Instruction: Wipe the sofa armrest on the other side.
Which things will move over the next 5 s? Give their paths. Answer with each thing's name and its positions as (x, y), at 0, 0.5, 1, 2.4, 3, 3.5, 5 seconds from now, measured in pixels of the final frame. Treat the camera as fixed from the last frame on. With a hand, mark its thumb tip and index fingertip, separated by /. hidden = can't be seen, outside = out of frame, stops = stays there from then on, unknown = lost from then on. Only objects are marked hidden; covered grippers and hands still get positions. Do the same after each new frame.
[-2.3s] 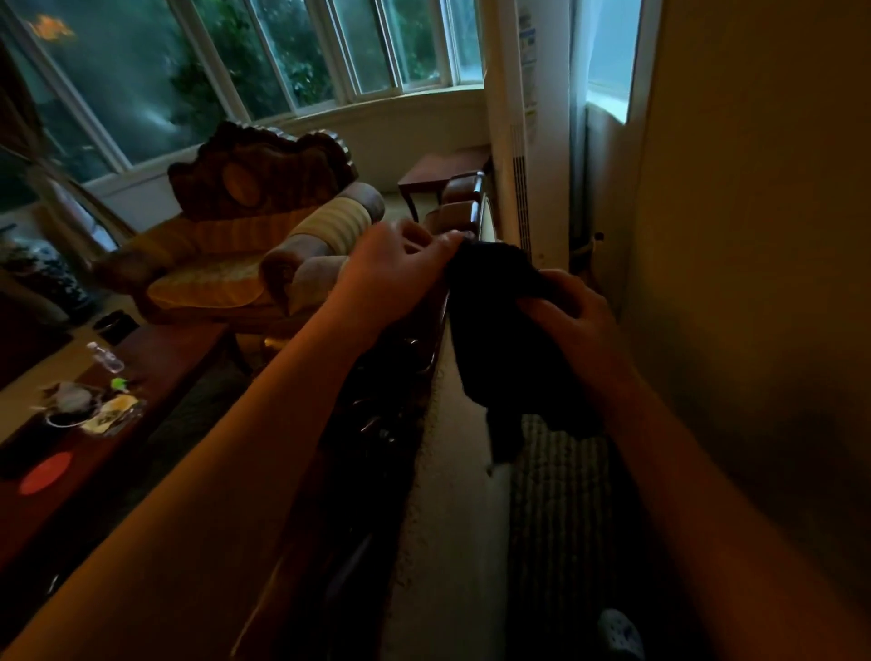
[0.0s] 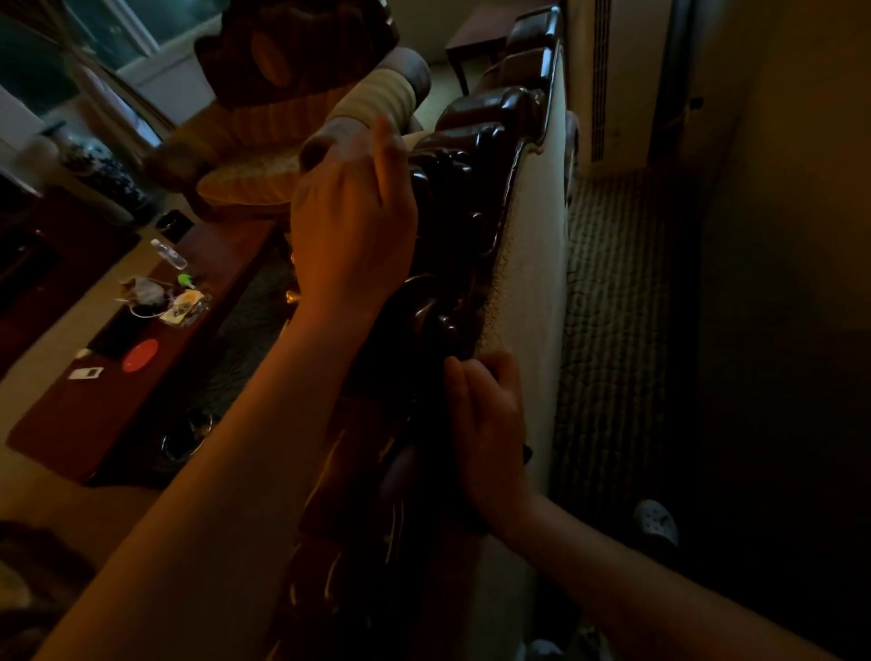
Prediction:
black cleaning cloth: hidden hidden (444, 396) (368, 260) (305, 269) (273, 321) (371, 246)

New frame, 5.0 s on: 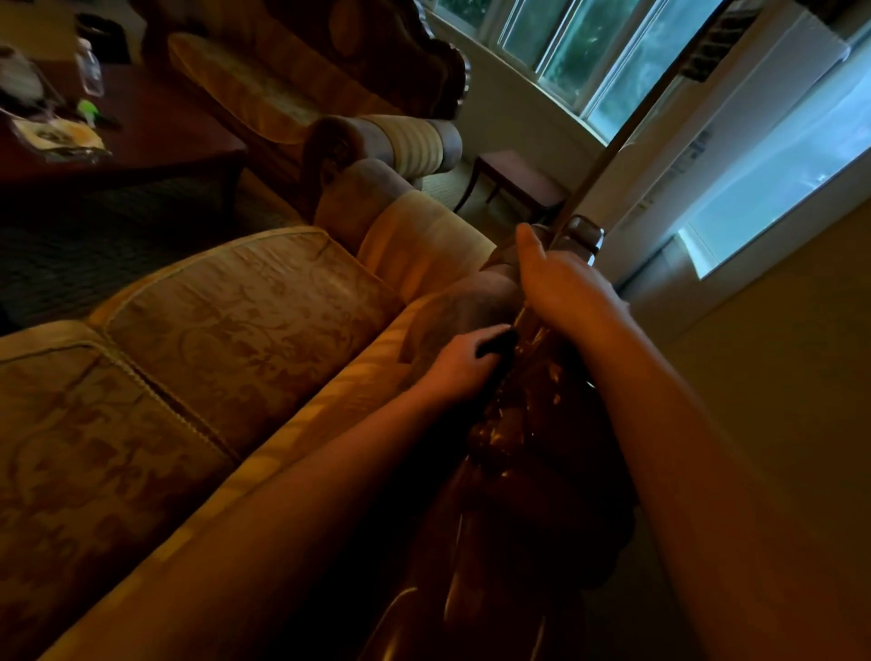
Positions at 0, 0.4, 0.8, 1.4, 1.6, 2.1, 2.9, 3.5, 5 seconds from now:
black cleaning cloth: (495, 349) (479, 390) (498, 359) (528, 317) (488, 378) (518, 346) (515, 330) (508, 327) (435, 506)
left hand: (501, 354)/(519, 332) (474, 393)/(500, 358) (492, 360)/(511, 314) (542, 319)/(558, 293) (487, 378)/(507, 342) (517, 345)/(540, 307) (516, 328)/(526, 316) (515, 319)/(525, 310) (444, 507)/(469, 456)
right hand: (519, 221)/(517, 270) (554, 230)/(536, 280) (557, 241)/(545, 289) (553, 236)/(533, 287) (552, 230)/(531, 276) (577, 219)/(544, 265) (580, 216)/(547, 256) (582, 219)/(549, 256) (574, 221)/(550, 281)

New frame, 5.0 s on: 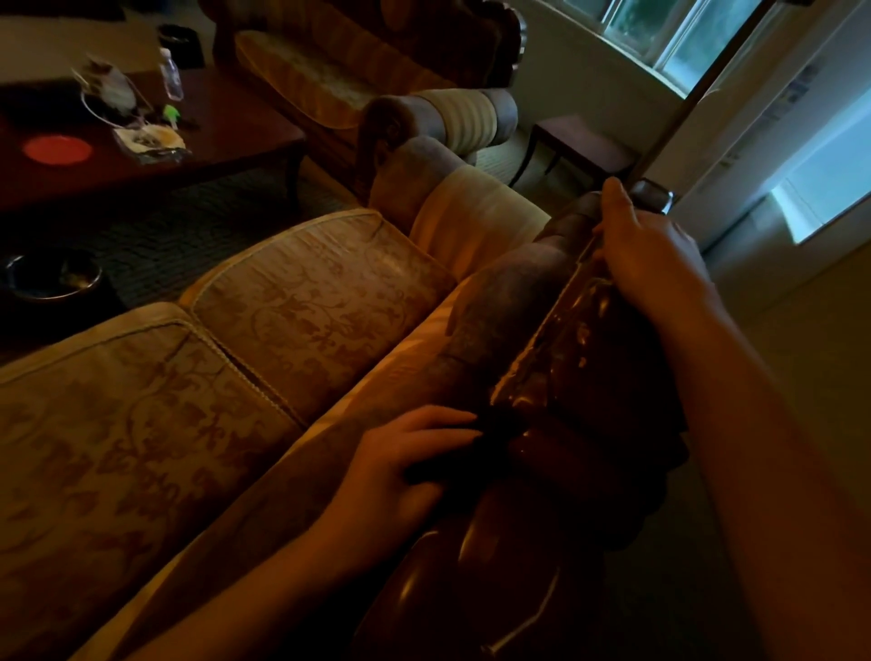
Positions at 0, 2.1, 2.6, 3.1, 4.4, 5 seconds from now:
black cleaning cloth: (456, 461) hidden hidden (554, 456) (403, 634) (447, 478)
right hand: (609, 176)/(585, 243) (443, 352)/(413, 326) (398, 478)/(366, 460) (581, 418)/(597, 332) outside/(380, 604) (384, 500)/(412, 447)

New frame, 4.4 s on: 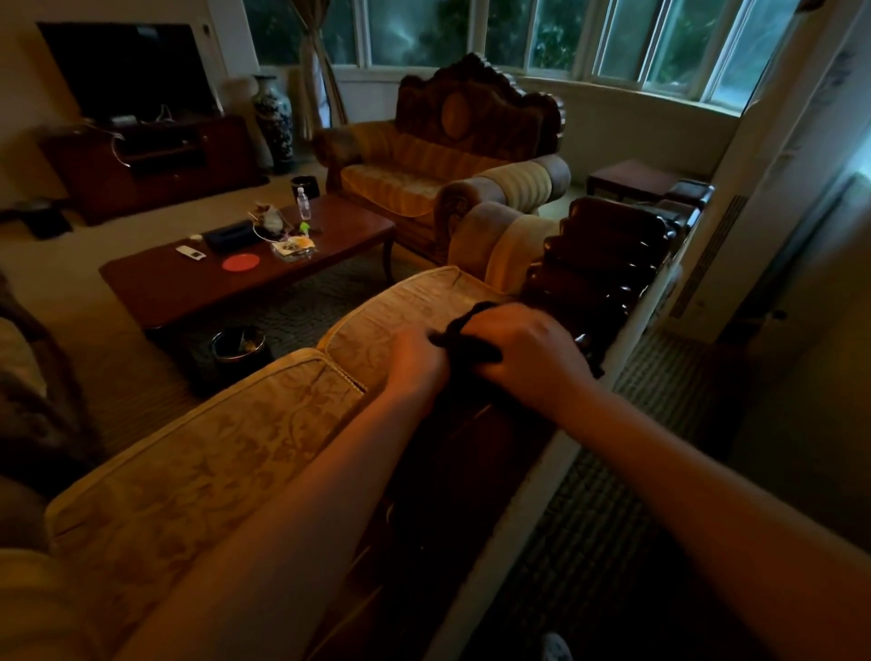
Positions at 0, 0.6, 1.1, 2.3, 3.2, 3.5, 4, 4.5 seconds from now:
black cleaning cloth: (470, 348) (496, 320) (478, 309) (552, 425) (589, 392) (568, 303) (449, 300) (414, 363)
left hand: (450, 347)/(459, 353) (422, 345)/(415, 325) (426, 341)/(434, 322) (518, 332)/(522, 293) (521, 329)/(523, 290) (487, 308)/(481, 286) (393, 318)/(415, 323) (378, 341)/(403, 357)
right hand: (462, 360)/(457, 334) (460, 326)/(475, 311) (472, 304)/(491, 308) (535, 442)/(563, 400) (576, 408)/(557, 394) (578, 305)/(580, 284) (451, 285)/(461, 293) (416, 350)/(427, 348)

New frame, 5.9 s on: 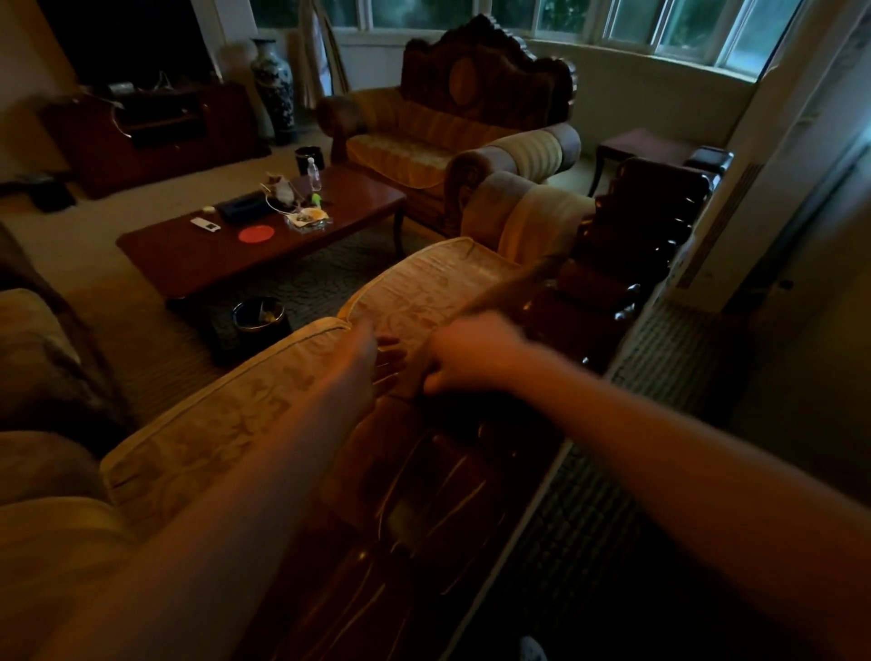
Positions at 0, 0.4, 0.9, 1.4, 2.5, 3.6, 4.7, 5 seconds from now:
black cleaning cloth: (456, 406) (452, 439) (437, 447) (491, 403) (587, 388) (597, 409) (440, 458) (475, 393)
left hand: (374, 323)/(401, 343) (375, 339)/(402, 355) (381, 334)/(409, 338) (436, 356)/(462, 363) (488, 355)/(478, 324) (484, 357)/(486, 330) (298, 395)/(332, 402) (259, 443)/(297, 444)
right hand: (419, 385)/(437, 367) (405, 398)/(422, 384) (378, 409)/(383, 392) (479, 450)/(472, 416) (569, 348)/(592, 324) (583, 414)/(576, 406) (350, 451)/(370, 431) (366, 422)/(382, 407)

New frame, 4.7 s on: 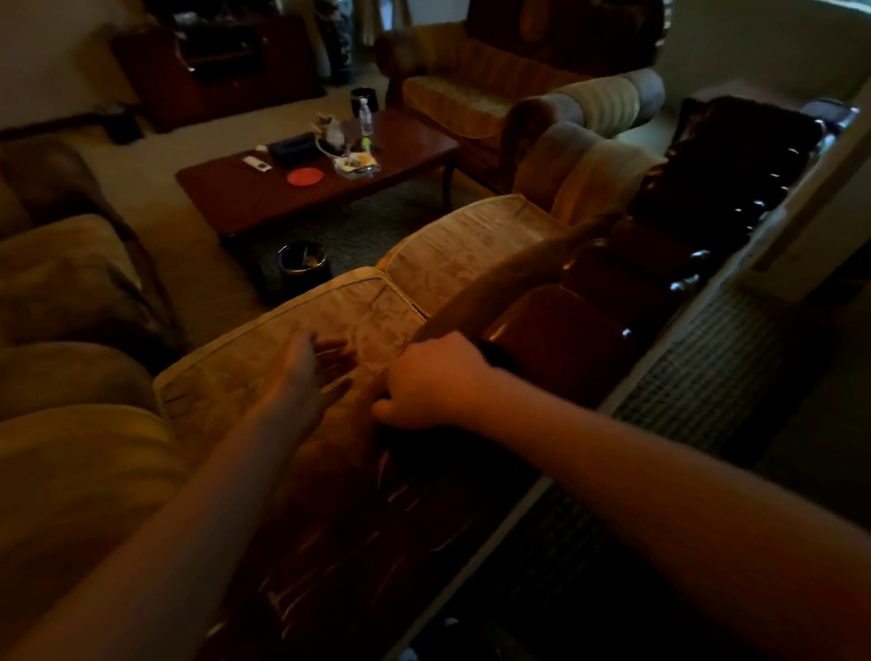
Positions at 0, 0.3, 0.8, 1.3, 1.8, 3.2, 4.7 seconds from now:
black cleaning cloth: (456, 416) (502, 355) (370, 532) (419, 442) (381, 503) (378, 461) (613, 410)
left hand: (321, 332)/(353, 344) (279, 375)/(314, 381) (271, 402)/(306, 413) (281, 413)/(308, 430) (265, 421)/(291, 438) (324, 386)/(348, 393) (444, 413)/(453, 361)
right hand: (363, 395)/(388, 378) (383, 368)/(403, 355) (321, 467)/(346, 449) (324, 466)/(340, 459) (323, 480)/(336, 454) (344, 507)/(354, 497) (589, 430)/(614, 416)

